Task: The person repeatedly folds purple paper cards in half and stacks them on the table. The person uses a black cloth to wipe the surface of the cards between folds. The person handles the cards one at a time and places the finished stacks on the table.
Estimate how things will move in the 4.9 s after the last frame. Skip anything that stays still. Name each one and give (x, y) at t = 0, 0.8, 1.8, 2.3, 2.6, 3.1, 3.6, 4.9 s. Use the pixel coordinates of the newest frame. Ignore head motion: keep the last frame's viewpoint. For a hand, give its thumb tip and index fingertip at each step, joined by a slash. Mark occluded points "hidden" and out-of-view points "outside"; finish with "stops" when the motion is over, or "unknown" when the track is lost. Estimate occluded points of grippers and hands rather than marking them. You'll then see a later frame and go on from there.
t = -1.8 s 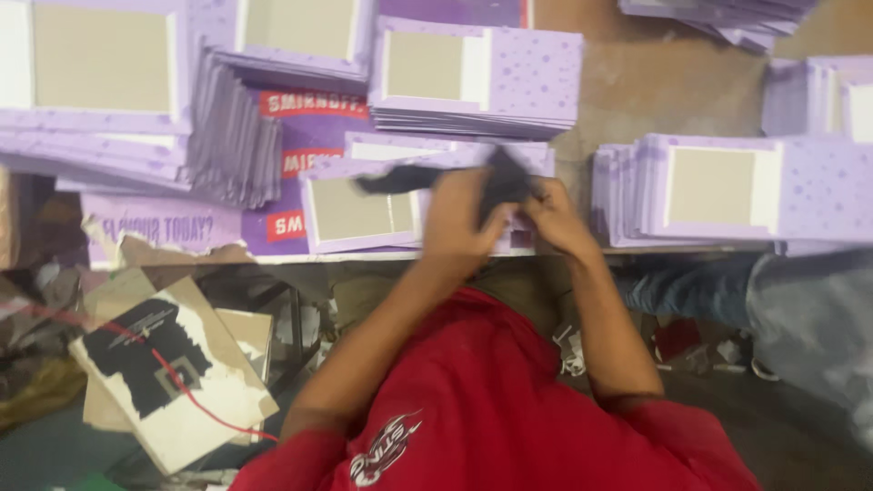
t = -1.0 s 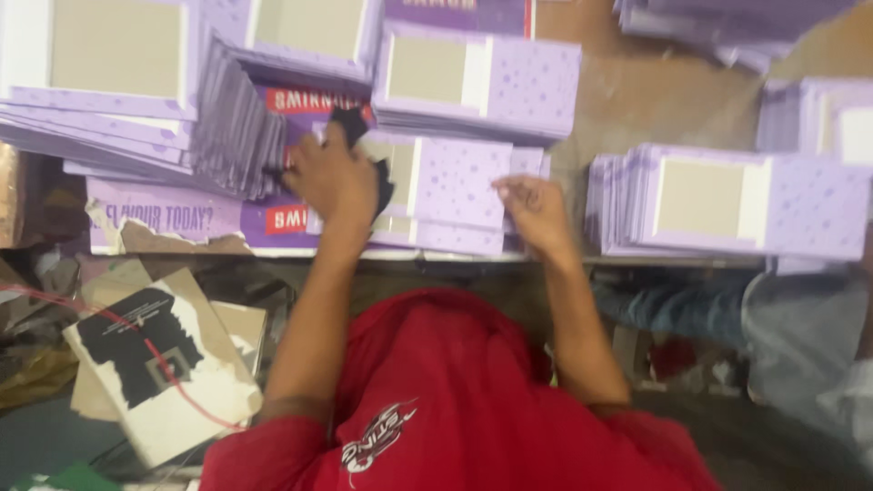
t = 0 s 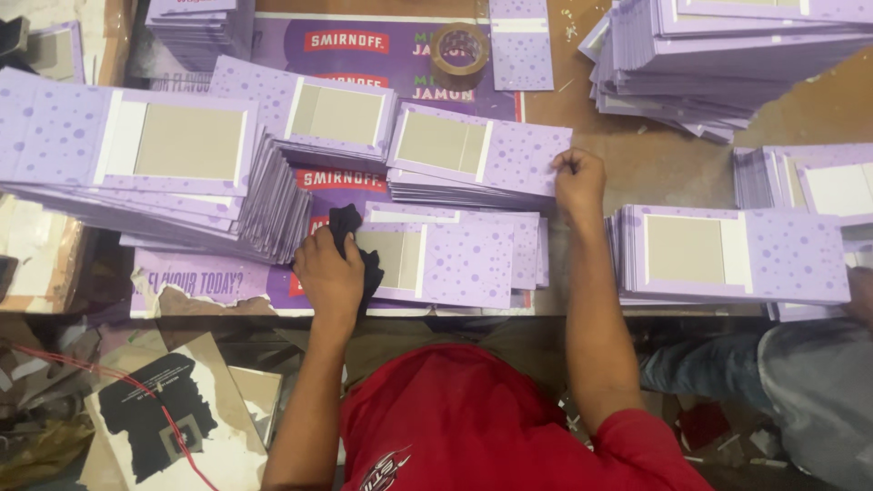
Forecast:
black cloth: (356, 251) (352, 240) (344, 253) (349, 248) (349, 246) (362, 254) (355, 262) (428, 244)
left hand: (350, 237)/(331, 233) (357, 235)/(334, 225) (351, 242)/(329, 232) (353, 241)/(331, 229) (355, 238)/(333, 227) (358, 241)/(338, 230) (355, 242)/(335, 240) (496, 254)/(481, 229)
right hand: (567, 171)/(555, 167) (550, 164)/(566, 143) unknown

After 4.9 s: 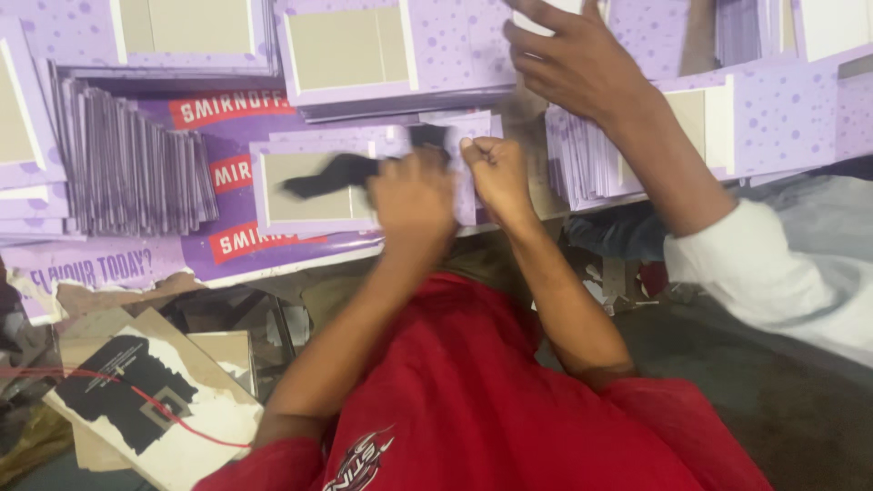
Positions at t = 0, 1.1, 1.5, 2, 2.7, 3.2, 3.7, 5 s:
black cloth: (368, 166) (236, 202) stops
purple dotted card with grey panel: (366, 183) (368, 178) (374, 175) (367, 179) (377, 166) (381, 166) (383, 163) (377, 206)
left hand: (450, 175)/(425, 147) (433, 207)/(405, 129) (424, 191)/(407, 131) (421, 184)/(406, 130) (361, 167)/(342, 132) (377, 166)/(362, 127) (379, 127)/(359, 119) (362, 229)/(361, 210)
right hand: (465, 141)/(466, 167) (431, 130)/(458, 119) (437, 174)/(478, 132) (428, 144)/(472, 109) (452, 176)/(470, 153) (436, 125)/(448, 86) (440, 148)/(449, 114) (482, 185)/(492, 154)

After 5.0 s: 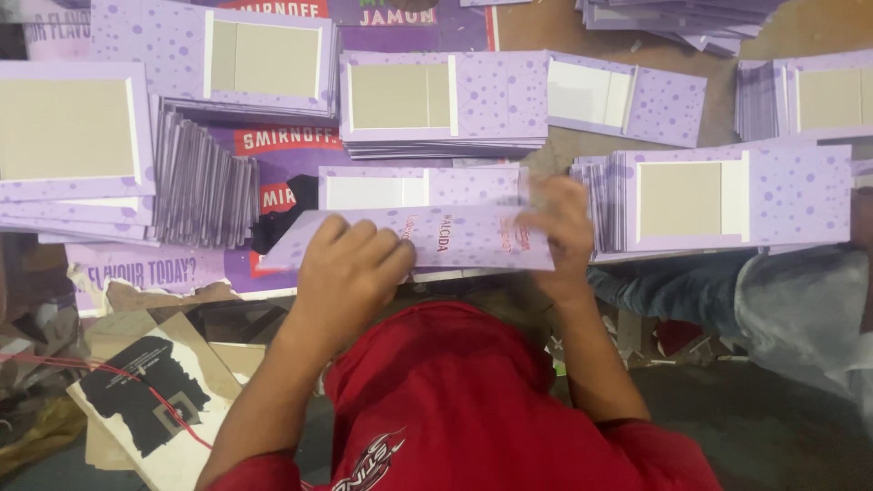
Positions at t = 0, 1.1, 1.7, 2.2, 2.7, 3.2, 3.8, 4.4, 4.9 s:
purple dotted card with grey panel: (416, 239) (408, 215) (407, 208) (402, 204) (407, 203) (430, 205) (458, 124) (459, 84) (439, 92)
left hand: (405, 259)/(406, 242) (447, 254)/(444, 183) (420, 192)/(409, 163) (428, 167)/(410, 153) (426, 240)/(405, 201) (416, 288)/(385, 218) (360, 139)/(351, 127) (429, 104)/(409, 56) (449, 127)/(436, 103)
right hand: (514, 229)/(525, 203) (468, 182)/(507, 156) (477, 215)/(480, 197) (476, 214)/(474, 199) (476, 216)/(477, 201) (505, 222)/(508, 189) (622, 149)/(585, 126) (615, 85)/(642, 57) (676, 117)/(703, 120)

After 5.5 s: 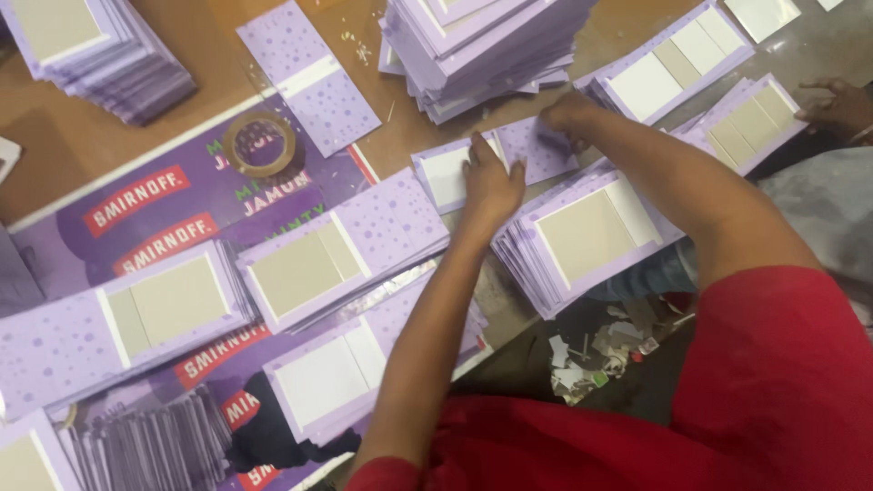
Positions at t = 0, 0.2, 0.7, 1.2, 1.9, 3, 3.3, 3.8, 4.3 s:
black cloth: (270, 430) (270, 430) (270, 430) (270, 430) (270, 430) (278, 438) (280, 441) (326, 409) (335, 389)
purple dotted card with white panel: (496, 158) (499, 156) (491, 151) (503, 126) (591, 238) (375, 345) (367, 345) stops
left hand: (516, 156)/(466, 129) (491, 148)/(435, 121) (478, 158)/(437, 130) (478, 162)/(447, 126) (438, 254)/(406, 195) (285, 454)/(239, 453) (295, 458)/(252, 452) (363, 421)/(348, 406) (356, 394)/(355, 392)
right hand: (540, 118)/(555, 126) (541, 106)/(556, 122) (533, 71)/(534, 95) (558, 78)/(568, 70) (777, 194)/(788, 124) (448, 332)/(448, 296) (438, 337)/(443, 295) (431, 336)/(439, 291) (429, 329)/(441, 291)

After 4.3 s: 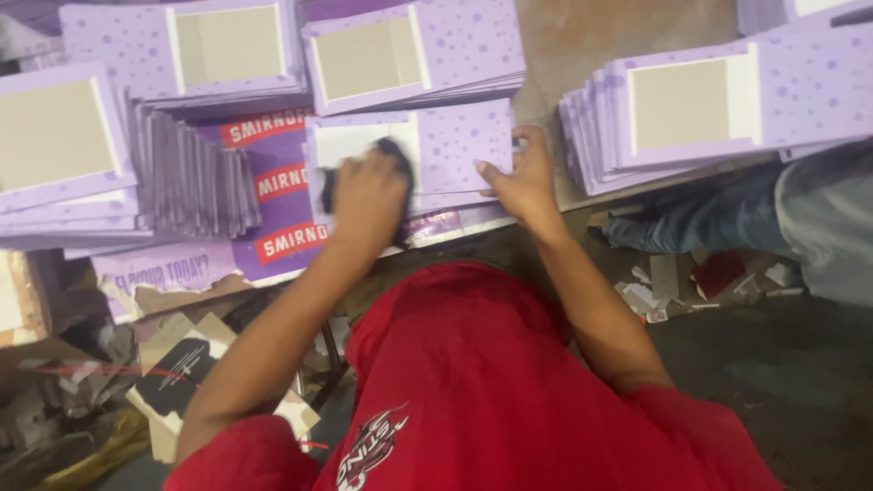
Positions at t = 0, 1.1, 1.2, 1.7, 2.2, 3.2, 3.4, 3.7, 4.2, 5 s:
black cloth: (371, 184) (362, 193) (357, 194) (352, 200) (352, 207) (358, 211) (351, 210) (371, 209) (363, 220) (345, 234)
purple dotted card with white panel: (415, 154) (412, 161) (413, 164) (410, 165) (413, 166) (413, 166) (414, 164) (418, 167) (416, 179) (413, 192)
left hand: (391, 189)/(390, 189) (409, 197)/(417, 180) (400, 208)/(410, 193) (396, 186)/(407, 174) (404, 205)/(408, 204) (419, 191)/(421, 173) (413, 203)/(419, 194) (406, 188)/(410, 176) (408, 208)/(412, 214) (409, 239)/(418, 230)

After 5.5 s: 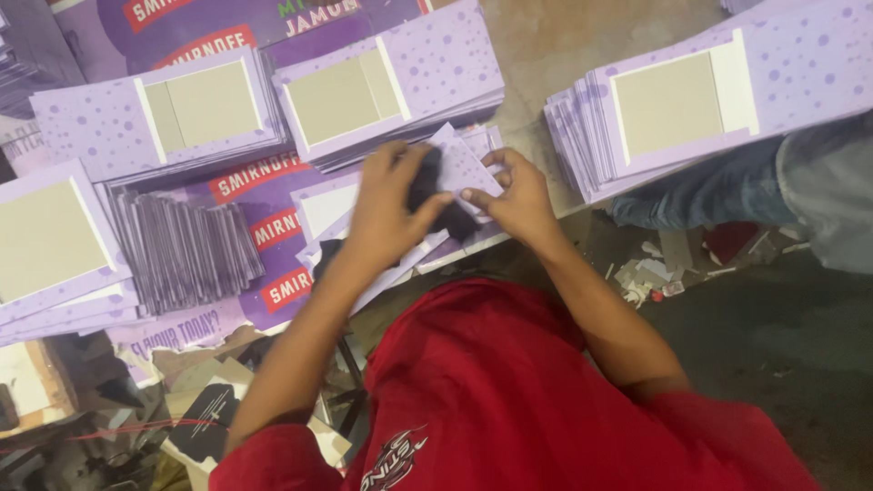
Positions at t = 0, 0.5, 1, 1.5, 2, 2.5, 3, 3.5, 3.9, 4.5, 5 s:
black cloth: (409, 205) (379, 218) (373, 212) (355, 252) (367, 247) (288, 272) (283, 256) (285, 295) stops
purple dotted card with white panel: (406, 213) (397, 220) (408, 206) (397, 218) (392, 226) (417, 192) (408, 203) (404, 206) (406, 216) stops
left hand: (443, 201)/(431, 158) (449, 182)/(456, 153) (426, 180)/(423, 164) (348, 253)/(336, 229) (431, 221)/(413, 196) (298, 285)/(290, 283) (276, 280)/(264, 280) (412, 262)/(379, 232) (403, 264)/(410, 253) (357, 217)/(357, 202) (356, 214)/(355, 201)
right hand: (470, 191)/(483, 167) (471, 189)/(475, 174) (476, 185)/(474, 174) (476, 196)/(480, 184) (472, 205)/(476, 202) (500, 194)/(502, 187) (486, 205)/(492, 197) (448, 233)/(458, 185) (449, 242)/(455, 193) (417, 237)/(425, 177) (410, 228)/(415, 179)

